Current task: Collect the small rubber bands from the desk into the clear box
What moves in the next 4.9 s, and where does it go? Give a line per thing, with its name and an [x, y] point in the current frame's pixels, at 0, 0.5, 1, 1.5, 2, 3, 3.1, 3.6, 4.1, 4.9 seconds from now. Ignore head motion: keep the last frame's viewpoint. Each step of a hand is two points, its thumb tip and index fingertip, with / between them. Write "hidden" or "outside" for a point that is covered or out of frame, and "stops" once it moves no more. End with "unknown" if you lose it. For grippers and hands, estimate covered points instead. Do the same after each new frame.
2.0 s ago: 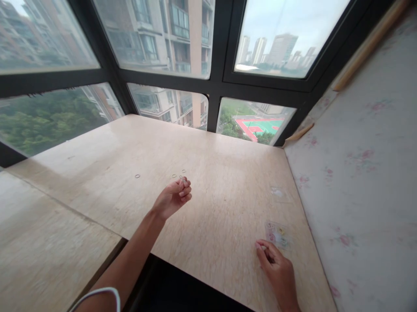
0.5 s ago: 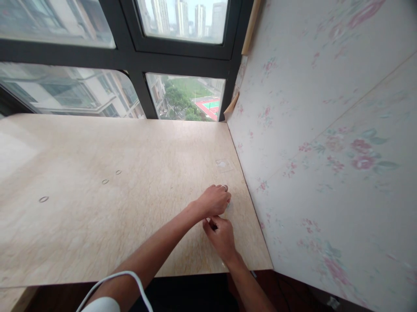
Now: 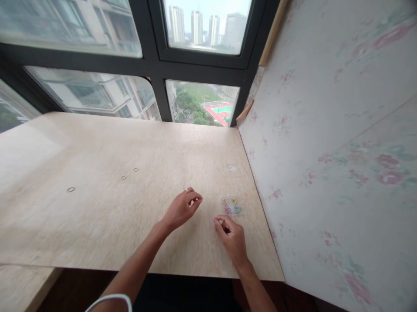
small greenish rubber band: [136, 170] [136, 170] [136, 170] [136, 174] [146, 186] [236, 206] [239, 207] hidden hidden hidden
left hand: [200, 200]/[202, 203] [136, 220]/[141, 220] [132, 221]/[136, 224] [129, 220]/[133, 224] [128, 217]/[132, 223] [133, 215]/[135, 217] [134, 215]/[136, 217] [135, 215]/[136, 216] [136, 215]/[137, 216] [115, 182]/[117, 182]
right hand: [216, 221]/[214, 222] [185, 215]/[187, 213] [138, 170]/[139, 172] [138, 176]/[137, 177] [139, 188]/[147, 185] [235, 205]/[238, 208] [240, 205]/[242, 208] [245, 209]/[245, 205] [246, 216]/[245, 214] unknown

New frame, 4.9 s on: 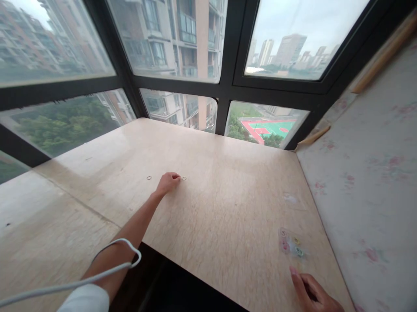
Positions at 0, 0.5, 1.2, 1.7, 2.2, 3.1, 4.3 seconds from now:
small yellowish rubber band: [184, 178] [185, 178] [213, 183] [274, 206] [304, 244] hidden hidden
left hand: [180, 180]/[181, 180] [183, 180]/[181, 180] [210, 181]/[207, 182] [278, 211]/[274, 208] [304, 244]/[309, 248] [212, 211]/[213, 210] [208, 211]/[212, 211]

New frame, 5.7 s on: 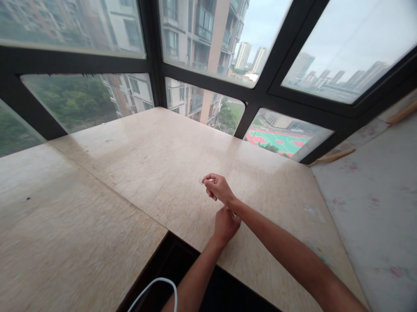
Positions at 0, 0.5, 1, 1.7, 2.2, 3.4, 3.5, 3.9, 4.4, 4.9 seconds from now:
clear plastic lid: [313, 213] [313, 213] [313, 213] [313, 213] [310, 207] [322, 246] [325, 248] [336, 257] [328, 253] [321, 250]
dark red rubber band: [201, 181] [281, 219] [335, 256] hidden hidden hidden hidden hidden hidden hidden
left hand: [236, 214]/[237, 219] [239, 209]/[241, 209] [243, 209]/[241, 207] [243, 209]/[240, 207] [242, 207]/[240, 206] [324, 266]/[314, 225] [328, 268]/[317, 229] [330, 271]/[333, 238] [327, 263]/[330, 234] [319, 259]/[317, 233]
right hand: [204, 181]/[201, 184] [289, 215]/[284, 223] [348, 263]/[337, 259] [344, 261]/[332, 254] [306, 209]/[313, 203] [341, 265]/[352, 234] [344, 270]/[351, 237] [361, 284]/[384, 254] [344, 271]/[345, 247] [339, 266]/[337, 244]

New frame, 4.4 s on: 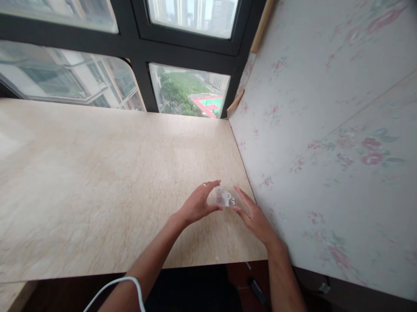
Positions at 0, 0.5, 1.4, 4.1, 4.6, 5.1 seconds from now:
left hand: [221, 208]/[222, 182] [223, 205]/[221, 184] [219, 205]/[221, 187] [199, 220]/[201, 204] [196, 221]/[204, 213] [194, 227]/[202, 223]
right hand: [235, 206]/[235, 186] [235, 203]/[235, 185] [234, 202]/[228, 190] unknown

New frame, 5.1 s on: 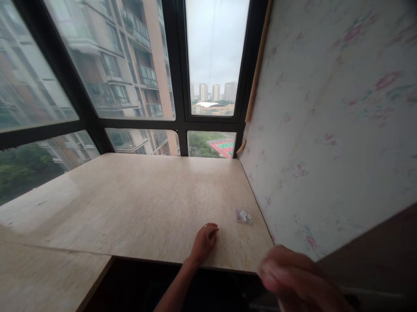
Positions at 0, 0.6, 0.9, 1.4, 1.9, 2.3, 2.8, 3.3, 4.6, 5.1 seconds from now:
clear plastic box: [244, 217] [244, 217] [244, 217] [244, 217] [244, 217] [244, 217] [244, 217] [244, 217] [239, 215] [190, 211]
clear plastic lid: [244, 215] [244, 215] [244, 215] [244, 215] [244, 215] [244, 215] [244, 215] [244, 215] [239, 213] [189, 209]
bunch of colorful rubber bands: [244, 218] [244, 218] [244, 218] [244, 218] [244, 218] [244, 218] [244, 218] [244, 218] [238, 215] [187, 209]
left hand: [214, 234]/[220, 232] [191, 229]/[195, 228] [191, 231]/[195, 229] [191, 230]/[195, 229] [192, 228]/[195, 227] [192, 228]/[196, 227] [192, 228]/[196, 227] [193, 229]/[196, 228] [191, 228]/[195, 228] [186, 220]/[182, 210]
right hand: [261, 297]/[264, 281] [222, 234]/[220, 235] [224, 233]/[224, 233] [241, 230]/[243, 230] [238, 230]/[241, 231] [236, 230]/[238, 228] [235, 228]/[237, 226] [238, 226]/[236, 229] [233, 219]/[235, 201] [188, 210]/[191, 199]

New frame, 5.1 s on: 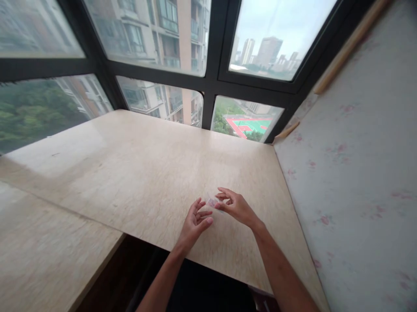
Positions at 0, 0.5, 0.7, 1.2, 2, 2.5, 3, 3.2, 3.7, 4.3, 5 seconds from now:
clear plastic box: [214, 203] [196, 190] [200, 192] [203, 196] [204, 199] [153, 189] [132, 179] [131, 177] [135, 179] [222, 206] [252, 211]
clear plastic lid: [214, 201] [197, 188] [200, 189] [204, 193] [213, 188] [224, 177] [220, 183] [220, 183] [221, 181] [260, 201] [292, 214]
bunch of colorful rubber bands: [214, 204] [196, 190] [200, 191] [203, 195] [206, 198] [154, 190] [148, 178] [143, 179] stops
left hand: [211, 217]/[203, 199] [204, 198]/[200, 185] [206, 199]/[203, 188] [208, 202]/[207, 193] [202, 205]/[207, 191] [142, 189]/[161, 179] [142, 182]/[132, 180] [140, 177]/[127, 177] [146, 181]/[127, 174] [229, 217]/[217, 194] [256, 222]/[243, 198]
right hand: [214, 205]/[216, 188] [203, 195]/[197, 177] [205, 197]/[197, 183] [205, 202]/[202, 196] [218, 194]/[207, 182] [227, 186]/[223, 165] [224, 190]/[219, 167] [224, 190]/[219, 168] [224, 187]/[220, 167] [265, 198]/[259, 194] [290, 216]/[290, 214]

